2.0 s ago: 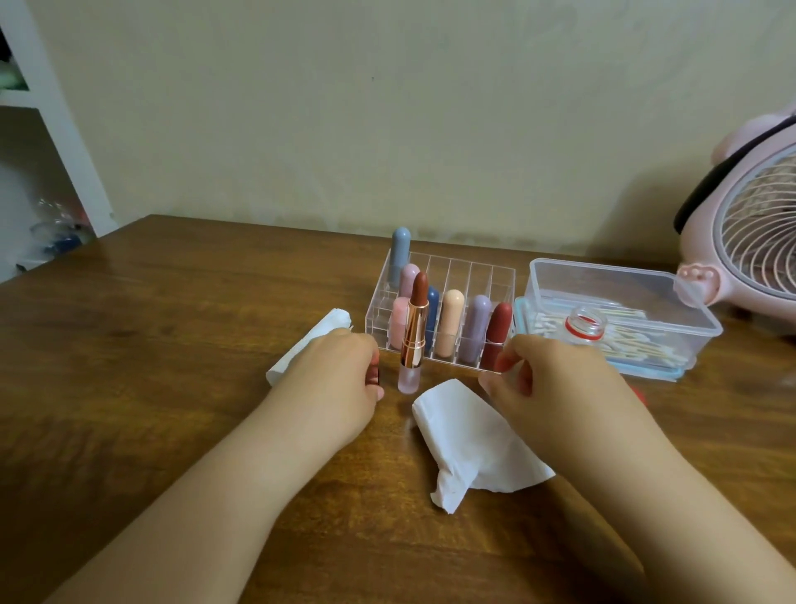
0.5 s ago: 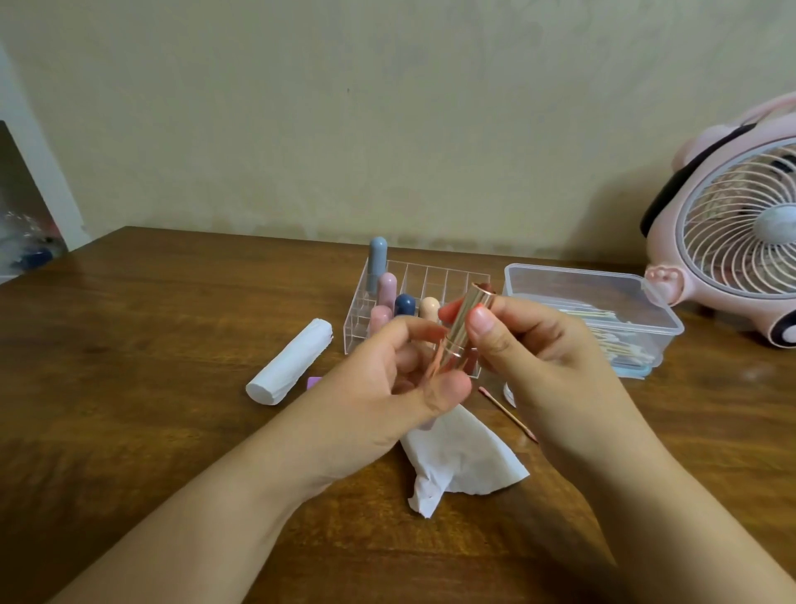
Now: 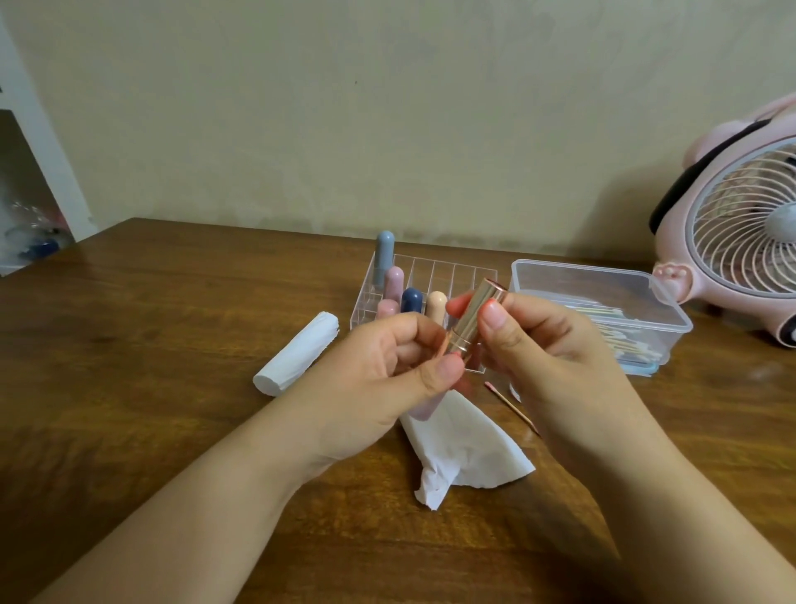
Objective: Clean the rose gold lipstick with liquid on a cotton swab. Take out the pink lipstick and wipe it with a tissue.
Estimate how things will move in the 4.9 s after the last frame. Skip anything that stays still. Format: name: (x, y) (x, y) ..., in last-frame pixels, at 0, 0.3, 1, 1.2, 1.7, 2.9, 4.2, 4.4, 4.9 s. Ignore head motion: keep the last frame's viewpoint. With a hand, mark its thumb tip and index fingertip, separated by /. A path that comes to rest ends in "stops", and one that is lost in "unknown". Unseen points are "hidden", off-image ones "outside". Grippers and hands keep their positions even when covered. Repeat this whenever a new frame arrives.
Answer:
rose gold lipstick: (458, 342) (422, 316) (329, 270) (332, 263) (406, 312) (419, 223) hidden hidden (396, 255)
metallic purple lipstick cap: (324, 376) (324, 377) (323, 379) (367, 309) (470, 261) (438, 176) (407, 228) stops
pink lipstick: (392, 295) (392, 295) (392, 295) (392, 295) (392, 295) (392, 295) (390, 282) (390, 280) (393, 341)
pink lipstick cap: (394, 278) (394, 278) (394, 278) (394, 278) (394, 278) (394, 278) (397, 257) (397, 254) (434, 320)
left hand: (475, 360)/(470, 352) (428, 328)/(440, 320) (332, 277)/(327, 274) (333, 269)/(332, 266) (400, 322)/(406, 319) (363, 259)/(357, 231) (361, 297)/(367, 269) (362, 295)/(362, 266) (422, 336)/(423, 301)
right hand: (482, 307)/(438, 315) (457, 328)/(435, 292) (332, 382)/(326, 361) (381, 317)/(375, 314) (462, 272)/(449, 264) (444, 166)/(440, 140) (384, 266)/(398, 272) (397, 242)/(400, 252) (437, 300)/(431, 301)

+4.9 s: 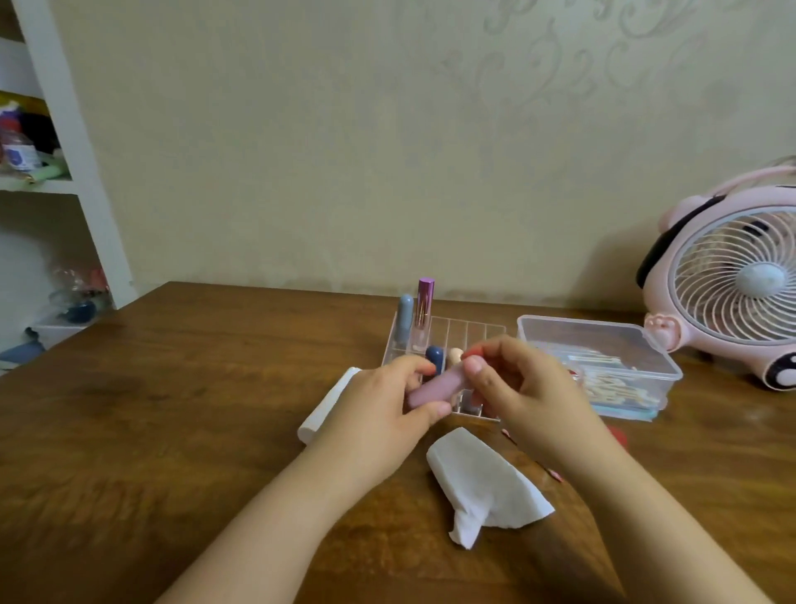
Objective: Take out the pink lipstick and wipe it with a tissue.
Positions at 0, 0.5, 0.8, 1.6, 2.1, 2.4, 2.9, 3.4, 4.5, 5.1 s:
pink lipstick: (425, 395) (406, 365) (410, 379) (415, 370) (412, 366) (438, 370) (448, 361) (409, 356) (460, 387) (460, 376)
pink lipstick cap: (458, 376) (494, 381) (483, 414) stops
white tissue sheet: (481, 484) (481, 484) (481, 484) (466, 488) (460, 401) (461, 413) (444, 424) (476, 429) (485, 444) (485, 444)
left hand: (448, 390)/(447, 359) (419, 378)/(415, 370) (414, 390)/(418, 390) (422, 380)/(422, 384) (412, 375)/(433, 373) (447, 402)/(457, 379) (449, 406)/(458, 377) (418, 374)/(423, 360) (460, 388)/(481, 413) (463, 402)/(470, 393)
right hand: (460, 360)/(457, 361) (487, 374)/(474, 349) (478, 400)/(475, 390) (458, 458)/(452, 445) (470, 377)/(472, 345) (461, 374)/(459, 366) (462, 366)/(422, 353) (464, 389)/(449, 366) (463, 355)/(437, 376) (473, 368)/(437, 365)

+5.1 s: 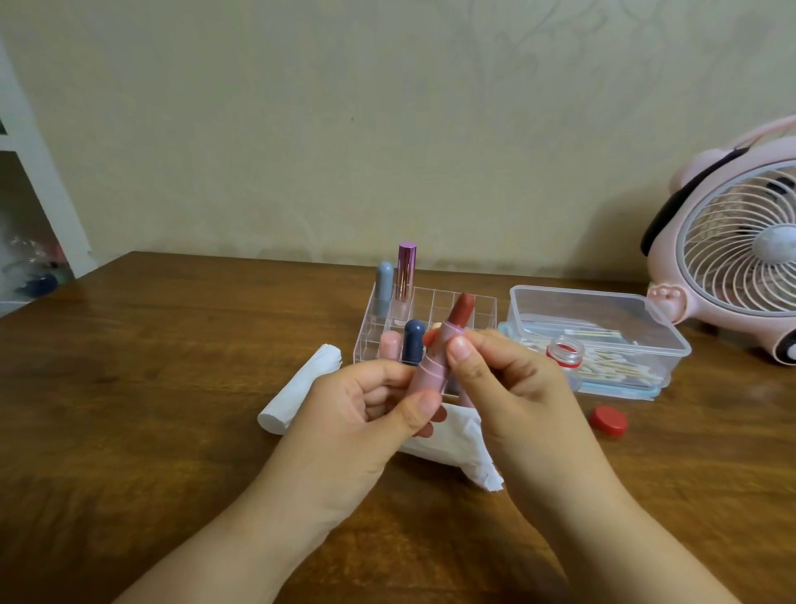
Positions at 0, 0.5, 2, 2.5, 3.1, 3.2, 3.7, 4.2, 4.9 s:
pink lipstick: (437, 359) (362, 349) (442, 322) (446, 327) (459, 327) (463, 324) (464, 323) (467, 322) (459, 328)
white tissue sheet: (458, 445) (424, 455) (417, 411) (423, 426) (440, 421) (428, 416) (430, 414) (418, 407) (414, 409)
left hand: (440, 390)/(452, 377) (372, 357)/(375, 354) (436, 384)/(436, 375) (437, 393)/(440, 372) (429, 393)/(468, 397) (437, 400)/(461, 380) (436, 399)/(458, 374) (434, 386)/(450, 369) (427, 380)/(427, 364)
right hand: (454, 349)/(411, 344) (401, 434)/(398, 403) (445, 359)/(405, 340) (442, 358)/(399, 364) (449, 342)/(412, 355) (452, 335)/(423, 365) (439, 334)/(408, 356) (444, 339)/(411, 351) (439, 339)/(412, 359)

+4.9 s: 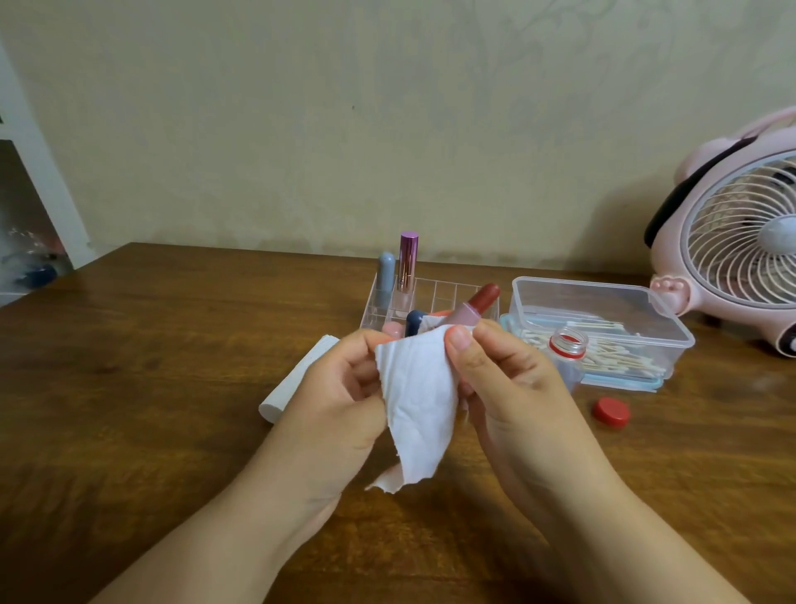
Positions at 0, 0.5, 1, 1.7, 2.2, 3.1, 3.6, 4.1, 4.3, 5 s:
pink lipstick: (463, 316) (449, 326) (445, 327) (405, 365) (402, 370) (410, 366) stops
pink lipstick cap: hidden hidden hidden hidden (472, 391) (478, 380) (475, 367) (406, 356) (419, 368) (433, 381)
white tissue sheet: (418, 397) (410, 399) (412, 410) (495, 469) (529, 463) (539, 465) (535, 450) (467, 389) (472, 399) (455, 439)
left hand: (431, 369)/(430, 353) (432, 391)/(414, 347) (430, 385)/(401, 341) (414, 389)/(409, 364) (410, 389)/(392, 349) (481, 381)/(486, 354) (477, 361)/(498, 335) (413, 373)/(406, 331) (427, 385)/(425, 343) (440, 400)/(451, 351)
right hand: (443, 328)/(415, 349) (446, 344)/(412, 354) (429, 359)/(399, 361) (452, 378)/(445, 384) (483, 386)/(481, 395) (500, 400)/(503, 399) (491, 391)/(506, 376) (490, 361)/(479, 354) (466, 354)/(436, 360) (440, 386)/(422, 383)

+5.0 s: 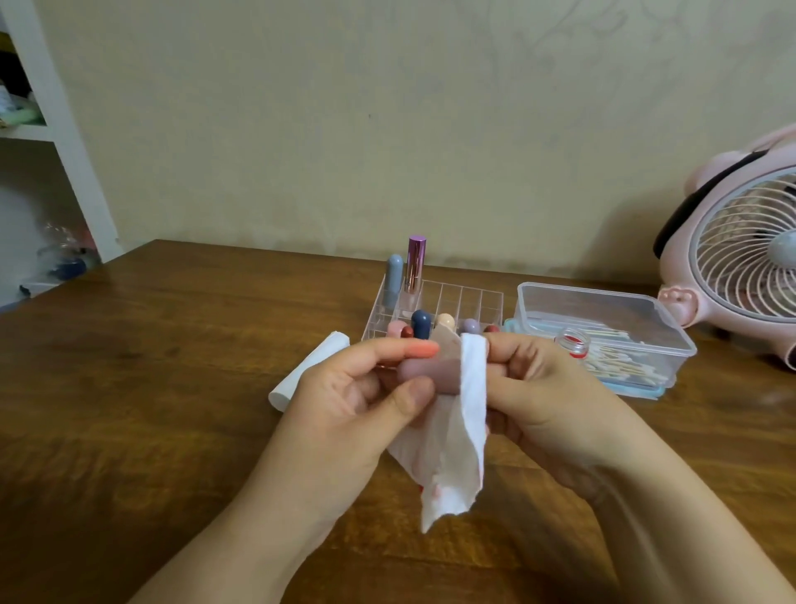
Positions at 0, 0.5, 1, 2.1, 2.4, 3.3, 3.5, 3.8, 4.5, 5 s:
pink lipstick cap: (429, 372) (412, 372) (416, 384) (357, 393) (362, 389) stops
white tissue sheet: (449, 428) (440, 423) (437, 421) (452, 407) (446, 416) (476, 412) (491, 420) (493, 440) (501, 468) (501, 468)
left hand: (434, 388)/(447, 345) (431, 379)/(429, 358) (421, 362)/(428, 371) (360, 373)/(364, 381) (363, 376)/(370, 380) (510, 483)/(517, 430) (499, 478)/(500, 442) (525, 478)/(513, 430) (633, 301)/(615, 287) (625, 314)/(613, 296)
right hand: (436, 378)/(421, 376) (442, 383)/(440, 391) (436, 383)/(439, 392) (460, 376)/(451, 377) (455, 391)/(440, 377) (546, 424)/(547, 424) (569, 441)/(567, 442) (591, 441)/(606, 449) (615, 321)/(600, 319) (602, 338)/(589, 336)

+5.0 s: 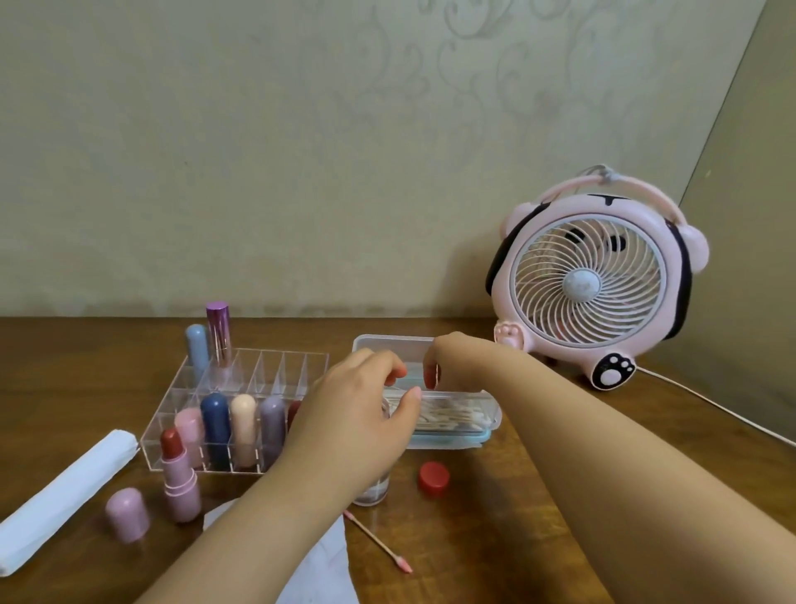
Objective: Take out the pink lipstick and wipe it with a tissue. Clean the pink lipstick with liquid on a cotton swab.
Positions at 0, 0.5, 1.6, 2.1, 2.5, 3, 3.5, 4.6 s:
white-tipped cotton swab: hidden (426, 347) (439, 402) (403, 437) (401, 439) (411, 432) (431, 407) (248, 400)
small clear bottle with red neck ring: (372, 483) (372, 483) (354, 434) (348, 439) (349, 439) (351, 437) (365, 450) (356, 428)
left hand: (420, 375)/(414, 355) (405, 382)/(367, 311) (373, 445)/(362, 377) (361, 449)/(368, 380) (357, 450)/(367, 383) (364, 454)/(364, 386) (391, 457)/(369, 400) (206, 471)/(156, 412)
right hand: (438, 385)/(429, 383) (416, 343)/(416, 343) (431, 394)/(415, 398) (423, 425)/(397, 438) (418, 426)/(406, 426) (425, 416)/(416, 418) (436, 405)/(419, 387) (265, 407)/(235, 422)

